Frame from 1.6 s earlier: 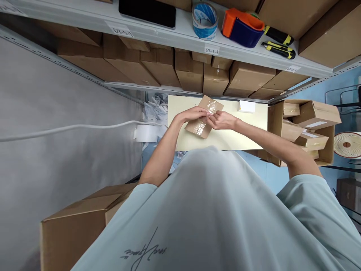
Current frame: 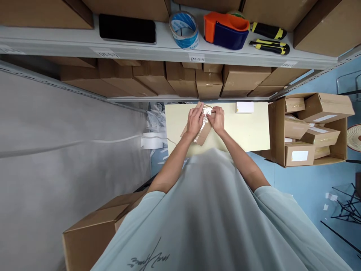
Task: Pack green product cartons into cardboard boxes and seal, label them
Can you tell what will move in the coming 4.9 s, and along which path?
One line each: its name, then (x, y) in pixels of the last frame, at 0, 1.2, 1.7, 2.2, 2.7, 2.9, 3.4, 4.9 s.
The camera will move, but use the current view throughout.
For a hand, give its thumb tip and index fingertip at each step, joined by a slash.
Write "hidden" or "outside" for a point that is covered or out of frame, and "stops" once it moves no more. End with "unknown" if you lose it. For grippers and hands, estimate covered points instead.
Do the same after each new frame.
taped brown cardboard box with white label: (200, 124) (217, 126) (222, 133) (222, 133) (220, 134) (221, 136) (285, 136) (359, 138)
left hand: (205, 113)/(203, 101) (205, 133)/(193, 125) (208, 140)/(203, 137) (224, 140)/(223, 130) (208, 138)/(204, 132) (208, 140)/(207, 136) (258, 139)/(253, 132) (253, 158)/(246, 158)
right hand: (209, 113)/(210, 111) (230, 129)/(233, 126) (236, 145)/(236, 143) (224, 136)/(224, 126) (237, 134)/(241, 131) (235, 141)/(233, 136) (291, 145)/(286, 137) (288, 142)/(277, 138)

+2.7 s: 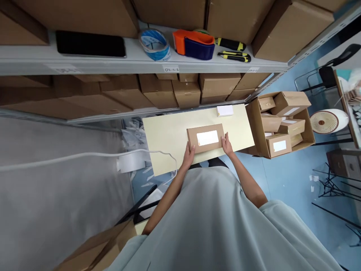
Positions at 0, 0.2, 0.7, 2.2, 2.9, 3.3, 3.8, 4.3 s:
taped brown cardboard box with white label: (206, 139) (207, 140) (264, 129) (315, 119) hidden hidden hidden hidden
left hand: (195, 144)/(190, 140) (195, 146)/(193, 143) (242, 137)/(236, 131) (240, 153)/(234, 155) outside outside outside outside
right hand: (222, 136)/(226, 133) (221, 142)/(220, 139) (270, 137)/(265, 130) (266, 133)/(257, 131) outside outside outside outside

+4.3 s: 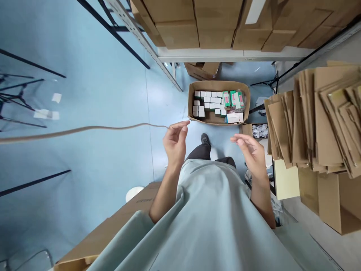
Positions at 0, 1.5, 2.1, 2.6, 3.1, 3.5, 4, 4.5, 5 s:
green product carton with pink picture: (201, 114) (201, 114) (202, 115) (206, 115) (213, 111) (224, 115) (268, 180) outside outside
left hand: (187, 126)/(186, 127) (198, 116)/(197, 113) (199, 115)/(199, 113) (201, 115)/(201, 116) (202, 102)/(203, 108) (215, 100)/(212, 105) (272, 157)/(264, 157) outside/(277, 259) outside
right hand: (239, 139)/(234, 137) (200, 115)/(201, 115) (199, 115)/(204, 112) (208, 117)/(211, 114) (216, 114)/(222, 114) (226, 128)/(236, 119) (271, 215)/(280, 199) outside outside

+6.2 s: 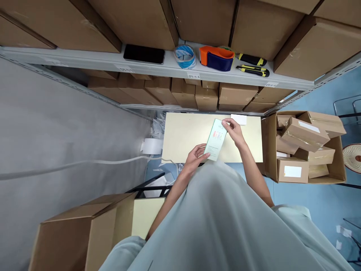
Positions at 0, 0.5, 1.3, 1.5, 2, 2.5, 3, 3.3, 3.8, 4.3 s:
green product carton with pink picture: (216, 139) (216, 140) (215, 146) (214, 147) (209, 149) (203, 151) (198, 151) (204, 153) (215, 151) (209, 151)
left hand: (210, 154)/(206, 146) (208, 155)/(207, 148) (205, 162)/(207, 153) (204, 163)/(205, 154) (199, 167)/(201, 155) (198, 170)/(193, 151) (192, 171)/(193, 155) (195, 172)/(201, 161) (211, 167)/(207, 155) (205, 167)/(204, 156)
right hand: (222, 122)/(222, 123) (230, 126)/(222, 119) (229, 132)/(221, 123) (226, 134)/(219, 124) (221, 137)/(216, 126) (209, 141)/(213, 132) (210, 140)/(210, 132) (215, 138)/(209, 133) (221, 139)/(219, 133) (222, 138)/(217, 128)

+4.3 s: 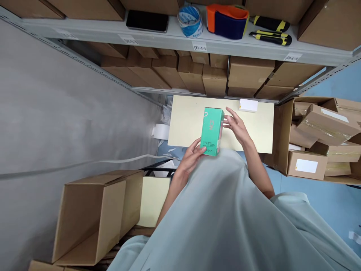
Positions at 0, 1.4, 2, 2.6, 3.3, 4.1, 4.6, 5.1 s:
green product carton with pink picture: (212, 132) (219, 132) (208, 136) (204, 135) (175, 113) (177, 107) stops
left hand: (206, 148)/(207, 138) (209, 148)/(208, 136) (198, 137)/(194, 127) (199, 153)/(202, 138) (169, 124)/(173, 120) (161, 120)/(161, 117) (135, 174)/(141, 175) outside/(116, 260)
right hand: (226, 117)/(223, 108) (224, 118)/(223, 112) (221, 146)/(217, 130) (203, 129)/(207, 115) (172, 101)/(180, 99) (172, 108)/(178, 104) (161, 150)/(164, 144) (120, 239)/(127, 221)

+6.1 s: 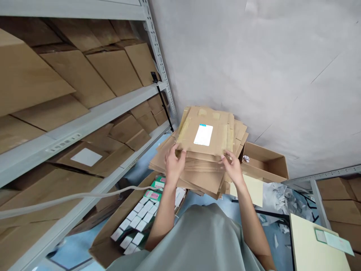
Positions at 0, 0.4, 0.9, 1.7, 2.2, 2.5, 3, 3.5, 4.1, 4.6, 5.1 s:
foldable cardboard box with blue-and-white label: (204, 132) (210, 142) (261, 154) outside outside outside outside outside outside outside outside
left hand: (184, 150)/(180, 144) (185, 155)/(185, 149) (247, 173)/(244, 169) outside outside outside outside outside outside outside outside
right hand: (221, 155)/(222, 150) (232, 166)/(232, 166) (278, 202)/(278, 195) outside outside outside outside outside outside outside outside

